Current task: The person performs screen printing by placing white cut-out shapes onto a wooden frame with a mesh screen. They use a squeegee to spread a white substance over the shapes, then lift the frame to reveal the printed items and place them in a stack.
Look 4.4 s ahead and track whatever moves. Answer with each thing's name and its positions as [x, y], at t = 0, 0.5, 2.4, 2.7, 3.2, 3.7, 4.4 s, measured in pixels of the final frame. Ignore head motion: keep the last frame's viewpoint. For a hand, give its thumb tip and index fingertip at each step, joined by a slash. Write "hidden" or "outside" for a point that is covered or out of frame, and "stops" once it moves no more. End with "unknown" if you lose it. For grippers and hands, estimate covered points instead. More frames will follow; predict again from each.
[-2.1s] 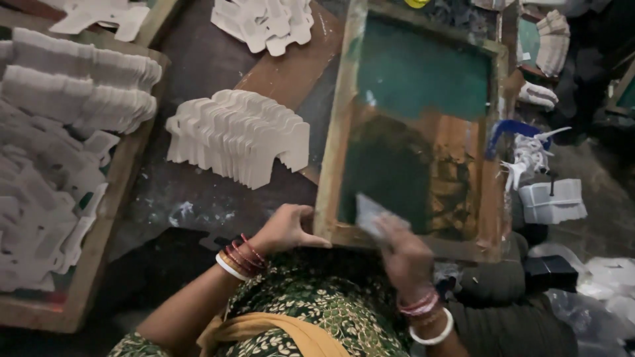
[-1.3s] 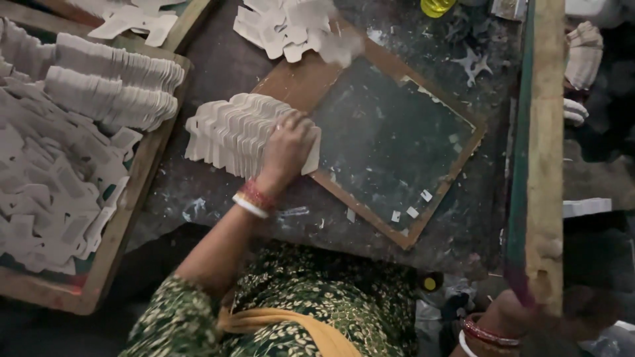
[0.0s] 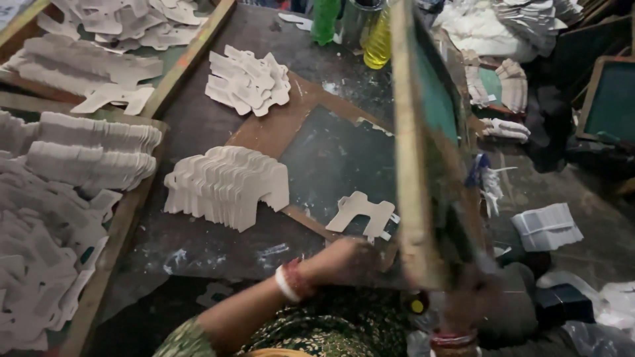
wooden screen printing frame: [437, 139] [388, 176] [521, 158] [495, 165] [491, 175] [494, 178] [391, 166]
flat squeegee blade: [436, 210] [366, 177] hidden hidden hidden [561, 256] [414, 188]
white H-shaped cut-out: hidden hidden [309, 202] [364, 191] [354, 207] [364, 210] hidden
white H-shaped cut-out: hidden hidden [301, 197] [344, 181] [304, 182] stops
left hand: [364, 274]/[371, 263] [312, 284]/[295, 265] [319, 226]/[327, 215] [373, 219]/[380, 212] [363, 234]/[372, 222] [377, 238]/[385, 232] [316, 275]/[305, 256]
right hand: [473, 262]/[475, 257] [370, 184]/[370, 181] [537, 316]/[565, 326] [532, 286]/[566, 293] [537, 295]/[571, 295] [534, 291]/[572, 296] [423, 204]/[417, 196]

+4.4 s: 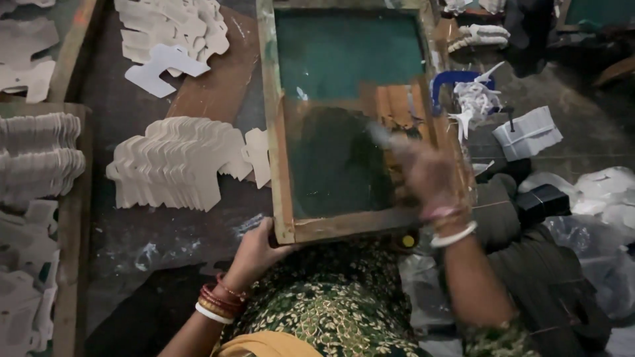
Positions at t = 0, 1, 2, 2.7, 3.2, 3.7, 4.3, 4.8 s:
wooden screen printing frame: [357, 114] [358, 118] [382, 103] [453, 102] [460, 103] [405, 101] [363, 113] [355, 118]
flat squeegee blade: [385, 137] [315, 144] hidden [531, 189] [537, 188] [455, 175] [344, 135] [345, 200]
white H-shaped cut-out: hidden hidden [320, 165] [196, 42] hidden hidden hidden hidden
white H-shaped cut-out: [258, 152] [258, 152] [258, 152] [275, 138] [340, 154] [333, 162] hidden hidden
left hand: [294, 243]/[279, 226] [292, 244]/[275, 231] [312, 221]/[316, 196] [278, 139]/[278, 135] [359, 177]/[365, 169] [346, 228]/[350, 216] [292, 245]/[278, 230] [297, 251]/[281, 234]
right hand: [395, 153]/[388, 145] [332, 152]/[328, 147] [393, 210]/[399, 194] [506, 223]/[522, 216] [510, 218]/[522, 209] [456, 200]/[466, 185] [351, 151]/[339, 141] [353, 223]/[344, 207]

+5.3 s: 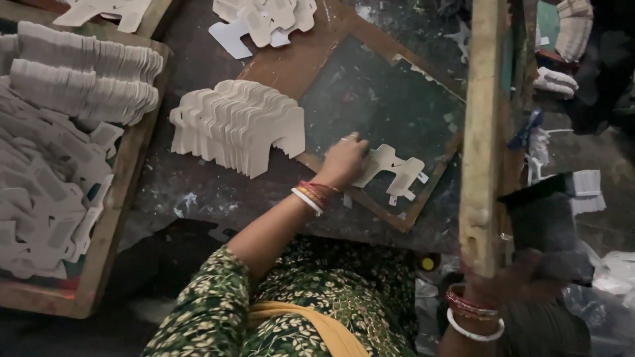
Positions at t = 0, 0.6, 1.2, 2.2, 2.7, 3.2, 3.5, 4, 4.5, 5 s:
wooden screen printing frame: [493, 124] [550, 137] [548, 150] [430, 123] [449, 111] [547, 130] [558, 136] [559, 152] [549, 131] [430, 120]
flat squeegee blade: [544, 220] [574, 235] [612, 252] [397, 167] [434, 205] [502, 221] [545, 232] [622, 250] [606, 226] [390, 166]
white H-shaped cut-out: [389, 167] [267, 34] stops
white H-shaped cut-out: hidden [356, 169] [389, 167] [373, 168] [360, 169] [394, 150] hidden hidden hidden hidden
white H-shaped cut-out: hidden hidden hidden hidden hidden hidden [285, 124] [401, 149] [392, 164] [390, 164]
left hand: [364, 151]/[360, 148] [364, 190]/[375, 181] [399, 199]/[410, 191] [326, 234]/[311, 218] [348, 250]/[351, 217] [365, 132]/[364, 125] [300, 144]/[298, 129] [418, 181]/[423, 176] [403, 207]/[411, 197] [337, 227]/[322, 209]
right hand: [528, 256]/[534, 252] [541, 281]/[530, 280] [571, 270]/[619, 293] [395, 188]/[390, 172] [441, 228]/[441, 215] [544, 268]/[586, 278] [558, 298]/[590, 302] [559, 279]/[605, 289] [552, 280]/[608, 275] [402, 171]/[401, 159]

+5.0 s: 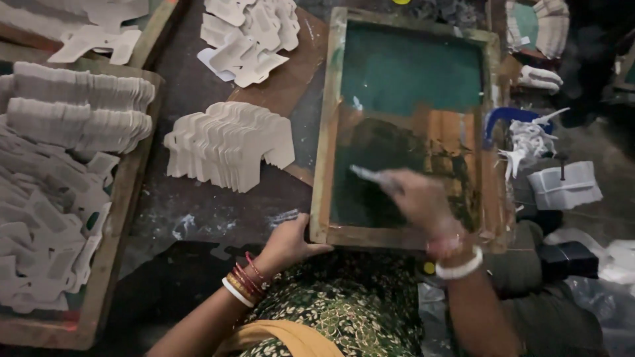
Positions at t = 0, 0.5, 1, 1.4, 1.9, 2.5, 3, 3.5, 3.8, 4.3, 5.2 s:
wooden screen printing frame: [409, 131] [403, 130] [450, 119] [517, 127] [530, 139] [509, 143] [532, 154] [531, 146] [500, 133] [406, 133] [447, 122]
flat squeegee blade: [375, 178] [363, 208] hidden hidden hidden [570, 222] [611, 226] [603, 214] [556, 209] [386, 144] [477, 197]
white H-shaped cut-out: [376, 176] [373, 176] [370, 176] [354, 121] hidden hidden hidden hidden hidden hidden hidden
white H-shaped cut-out: hidden hidden hidden hidden [340, 169] [362, 166] [381, 168] [377, 172] stops
white H-shaped cut-out: hidden hidden hidden hidden [333, 166] [321, 144] stops
left hand: [330, 242]/[315, 225] [314, 248]/[300, 229] [350, 224]/[359, 208] [335, 134]/[329, 127] [351, 199]/[361, 189] [369, 187]/[376, 178] [390, 207]/[400, 188] [388, 198]/[395, 194] [379, 228]/[390, 212] [321, 248]/[302, 230] [346, 204]/[353, 190]
right hand: [387, 181]/[385, 170] [369, 218]/[361, 205] [459, 234]/[472, 220] [537, 267]/[580, 267] [544, 263]/[577, 266] [546, 274]/[587, 272] [534, 250]/[583, 267] [573, 259]/[608, 265] [524, 265]/[570, 253] [394, 151]/[394, 149] [461, 233]/[474, 225]

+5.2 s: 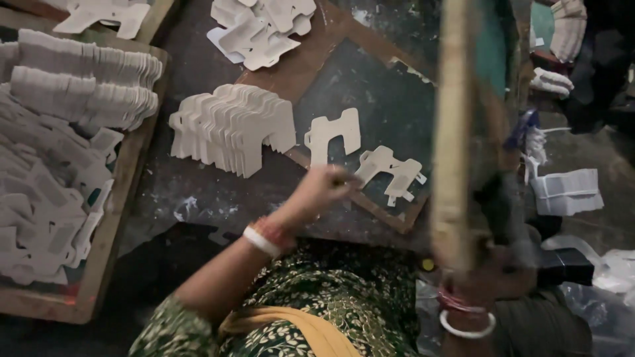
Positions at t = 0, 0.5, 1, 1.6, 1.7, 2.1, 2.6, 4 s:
wooden screen printing frame: [471, 124] [545, 134] [532, 139] [491, 124] [454, 118] [419, 131] [415, 127] [543, 137]
flat squeegee blade: [494, 203] [602, 236] [590, 229] [521, 214] [427, 206] [400, 144] [374, 219] [605, 229]
white H-shaped cut-out: [388, 169] [350, 73] [313, 37] stops
white H-shaped cut-out: [333, 132] [333, 132] [401, 155] [405, 169] [405, 169] hidden hidden hidden
left hand: [360, 199]/[367, 185] [343, 119]/[338, 120] [402, 181]/[408, 176] [384, 234]/[392, 219] [363, 230]/[372, 224] [323, 243]/[310, 224] [322, 245]/[309, 229] [405, 188]/[416, 180]
right hand: [474, 238]/[488, 231] [549, 278]/[590, 273] [527, 266]/[569, 274] [478, 239]/[494, 219] [433, 224]/[436, 206] [398, 157]/[400, 150] [382, 239]/[379, 222] [553, 329]/[624, 340]

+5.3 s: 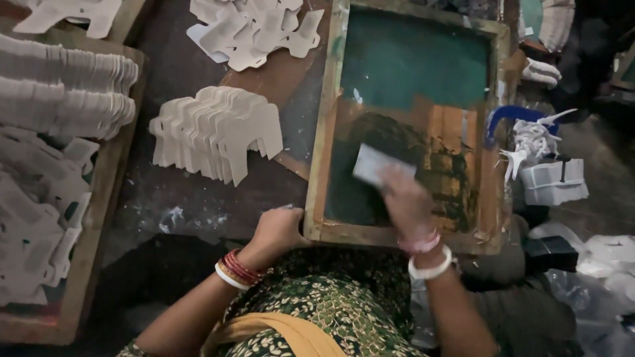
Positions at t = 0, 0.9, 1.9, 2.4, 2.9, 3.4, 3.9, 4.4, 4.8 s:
wooden screen printing frame: [409, 127] [525, 121] [535, 138] [513, 131] [415, 125] [412, 124] [478, 115] [556, 140] [550, 148]
flat squeegee blade: [382, 167] [578, 221] [594, 230] [565, 218] [385, 164] [371, 197] [510, 209] hidden hidden
white H-shaped cut-out: hidden [382, 164] [218, 1] [218, 1] [218, 1] [218, 1] [218, 1] [218, 1] hidden
white H-shaped cut-out: hidden hidden [382, 156] [375, 168] [377, 169] [379, 169] [382, 169] [374, 147] hidden
left hand: [312, 240]/[299, 223] [359, 143]/[353, 136] [398, 184]/[403, 181] [385, 215]/[390, 200] [330, 237]/[315, 216] [318, 238]/[303, 217] [369, 282]/[391, 242] [351, 136]/[348, 130] [287, 171]/[292, 162]
right hand: [388, 184]/[378, 172] [536, 260]/[583, 272] [567, 260]/[596, 257] [547, 267]/[570, 246] [395, 174]/[395, 159] [384, 208]/[373, 199] [474, 238]/[492, 219] [565, 283]/[608, 274] [547, 285]/[575, 265]

